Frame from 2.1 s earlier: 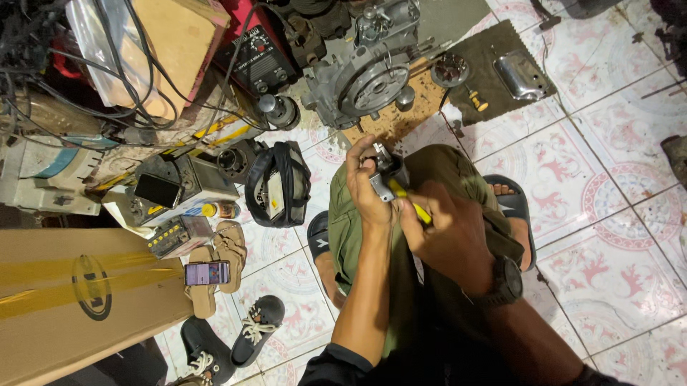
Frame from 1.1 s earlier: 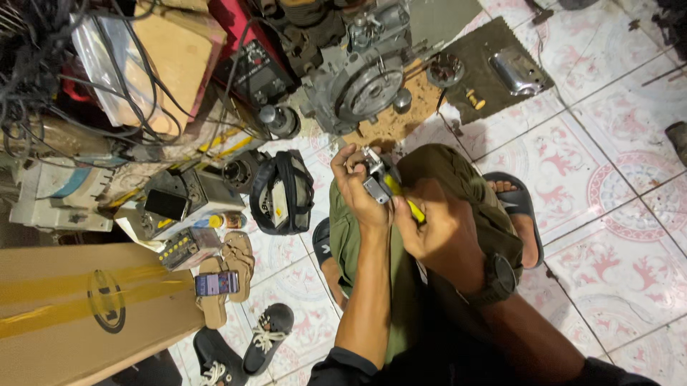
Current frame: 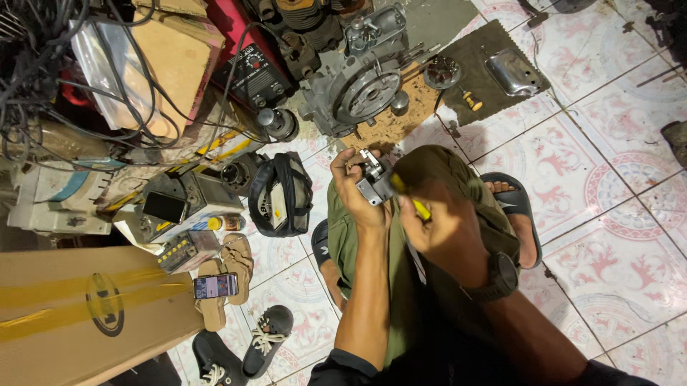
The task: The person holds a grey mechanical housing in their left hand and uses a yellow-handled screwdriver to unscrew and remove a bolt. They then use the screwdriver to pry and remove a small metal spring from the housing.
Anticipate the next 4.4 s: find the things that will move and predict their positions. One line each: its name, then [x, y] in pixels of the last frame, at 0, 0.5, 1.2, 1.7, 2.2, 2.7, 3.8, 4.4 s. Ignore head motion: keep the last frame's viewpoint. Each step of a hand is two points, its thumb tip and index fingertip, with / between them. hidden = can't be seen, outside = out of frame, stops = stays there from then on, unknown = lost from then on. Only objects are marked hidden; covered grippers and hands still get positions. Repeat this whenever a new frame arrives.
left hand: [356, 171]/[350, 153] [361, 168]/[355, 152] [358, 171]/[360, 151] [361, 170]/[362, 150] stops
right hand: [402, 202]/[413, 200] [390, 208]/[401, 205] [409, 197]/[421, 196] [398, 209]/[413, 208] [412, 199]/[422, 194] [397, 204]/[410, 205] [412, 198]/[422, 200] [416, 196]/[425, 196]

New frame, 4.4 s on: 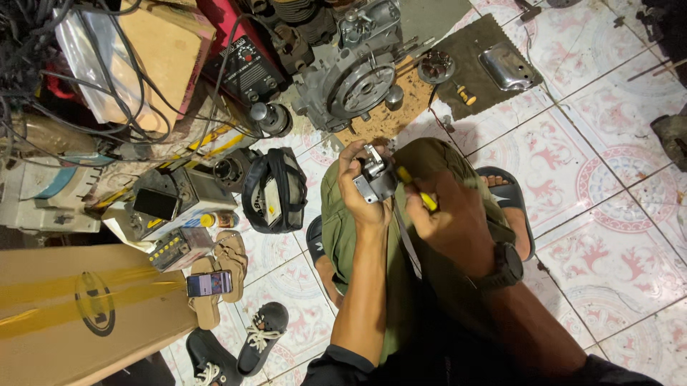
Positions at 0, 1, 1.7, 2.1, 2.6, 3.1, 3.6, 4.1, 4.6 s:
grey metal mechanical housing: [376, 177] [374, 177] [373, 178] [372, 177] [371, 182] [353, 195] stops
yellow-handled brush tool: [418, 190] [417, 191] [411, 196] [402, 206] [413, 194] [393, 216] stops
left hand: [355, 164]/[361, 144] [355, 164]/[361, 144] [353, 165]/[361, 144] [353, 164]/[361, 143] [352, 167]/[363, 146] [334, 180]/[345, 157] [328, 188]/[341, 164] [335, 184]/[349, 161] [335, 184]/[348, 160]
right hand: [411, 188]/[420, 187] [404, 191]/[421, 191] [399, 197]/[415, 196] [389, 207]/[400, 204] [401, 196]/[410, 190] [384, 218]/[390, 215] [389, 214]/[390, 214] [383, 219]/[390, 216] [384, 219]/[390, 215]

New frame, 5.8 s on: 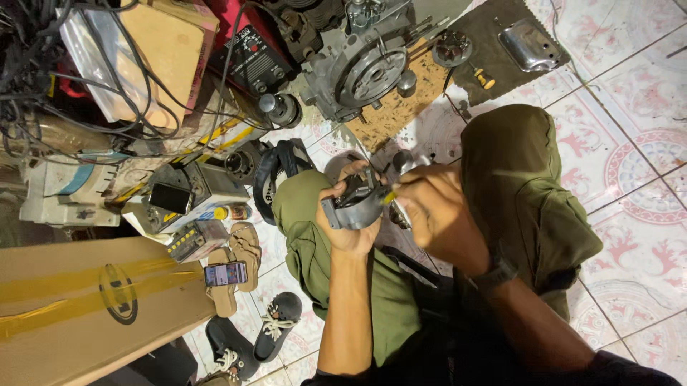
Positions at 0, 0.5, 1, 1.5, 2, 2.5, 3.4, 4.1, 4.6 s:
grey metal mechanical housing: [354, 200] [354, 201] [351, 202] [350, 201] [345, 207] [328, 244] [363, 169] [390, 168] [375, 164]
yellow-handled brush tool: [395, 194] [390, 203] [391, 198] [387, 205] [389, 211] [386, 235] [473, 92] [522, 146] [503, 163]
left hand: [339, 188]/[362, 163] [340, 187]/[366, 164] [336, 188]/[361, 164] [338, 187]/[365, 165] [330, 191]/[358, 168] [307, 229]/[332, 202] [330, 151]/[367, 138] [369, 151]/[386, 147] [364, 156]/[366, 149]
right hand: [403, 196]/[397, 196] [392, 204]/[386, 211] [397, 203]/[391, 205] [389, 205]/[383, 210] [389, 214]/[385, 215] [372, 245]/[368, 246] [468, 98]/[471, 106] [514, 150]/[522, 150] [496, 177]/[507, 176]

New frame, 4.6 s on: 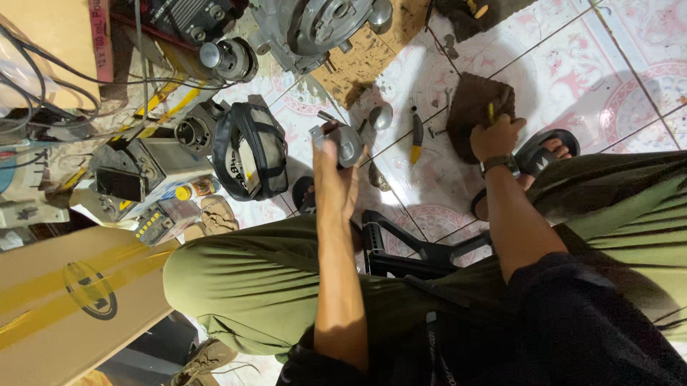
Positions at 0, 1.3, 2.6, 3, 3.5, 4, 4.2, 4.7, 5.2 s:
grey metal mechanical housing: [341, 144] [355, 191] [362, 197] [362, 197] [362, 195] [361, 197] [361, 198] [364, 198] [366, 196]
yellow-handled brush tool: [493, 112] hidden [435, 165] [434, 169] [437, 174] [433, 176] [436, 176] [434, 172] [447, 157]
left hand: [327, 138]/[331, 123] [385, 210]/[347, 175] [382, 224]/[348, 183] [388, 218]/[350, 184] [383, 216]/[349, 180] [382, 217]/[352, 179] stops
right hand: [484, 128]/[496, 126] [434, 131]/[436, 127] [402, 163]/[402, 143] [403, 167]/[402, 153] [407, 171]/[405, 160] [402, 172]/[402, 160] [403, 170]/[400, 161] [405, 164]/[406, 168] [417, 156]/[416, 167]

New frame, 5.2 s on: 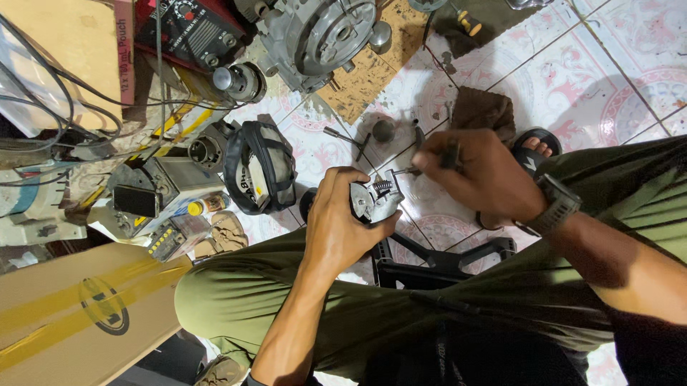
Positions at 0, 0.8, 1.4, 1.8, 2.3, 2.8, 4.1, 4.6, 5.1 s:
grey metal mechanical housing: [375, 198] [338, 186] [282, 193] [276, 193] [354, 208] [373, 207] [367, 198] [363, 197] [362, 192]
yellow-handled brush tool: [451, 157] [413, 128] [337, 154] [334, 162] [215, 177] [441, 184] hidden [473, 107] [469, 131]
small metal bolt: [406, 172] hidden hidden hidden hidden [405, 176] [395, 170] [392, 169] [390, 166]
left hand: [394, 221]/[365, 181] [360, 199]/[329, 168] [310, 205]/[268, 175] [305, 205]/[262, 176] [374, 228]/[343, 192] [396, 228]/[364, 192] [385, 214]/[357, 182] [380, 217]/[352, 182] [380, 210]/[351, 179]
right hand: [422, 157]/[421, 168] [434, 108]/[440, 119] [361, 166]/[358, 156] [348, 174]/[352, 169] [384, 131]/[383, 126] [419, 170]/[409, 152] [453, 85]/[469, 128] [483, 129]/[488, 132] [452, 126]/[458, 124]

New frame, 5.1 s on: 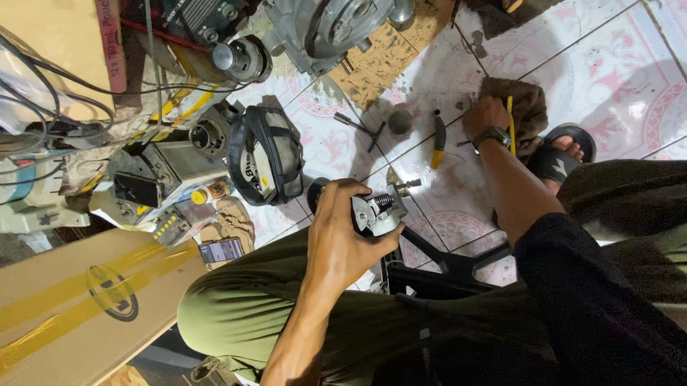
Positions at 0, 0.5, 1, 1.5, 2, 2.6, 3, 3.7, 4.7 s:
grey metal mechanical housing: [378, 212] [376, 224] [364, 233] [380, 235] [383, 237] [392, 241] [406, 247] [365, 238] [395, 261]
small silver wrench: hidden hidden [521, 208] [465, 223] [447, 230] [460, 234] [479, 170] [437, 175] [450, 205]
small metal bolt: [410, 184] [409, 193] [390, 196] [409, 201] [412, 200] [431, 216] [444, 227] [390, 196] [428, 227]
left hand: [396, 231]/[366, 198] [394, 246]/[361, 208] [395, 260]/[349, 195] [411, 257]/[382, 204] [403, 251]/[380, 213] [408, 257]/[389, 220] [420, 263]/[404, 227] [392, 248]/[359, 216] [419, 293]/[403, 235]
right hand: [474, 114]/[481, 113] [471, 67]/[483, 58] [475, 212]/[472, 197] [463, 237]/[451, 224] [451, 273]/[425, 235] [456, 254]/[431, 224] [467, 174]/[475, 135] [461, 178]/[444, 185] [458, 196]/[449, 208]

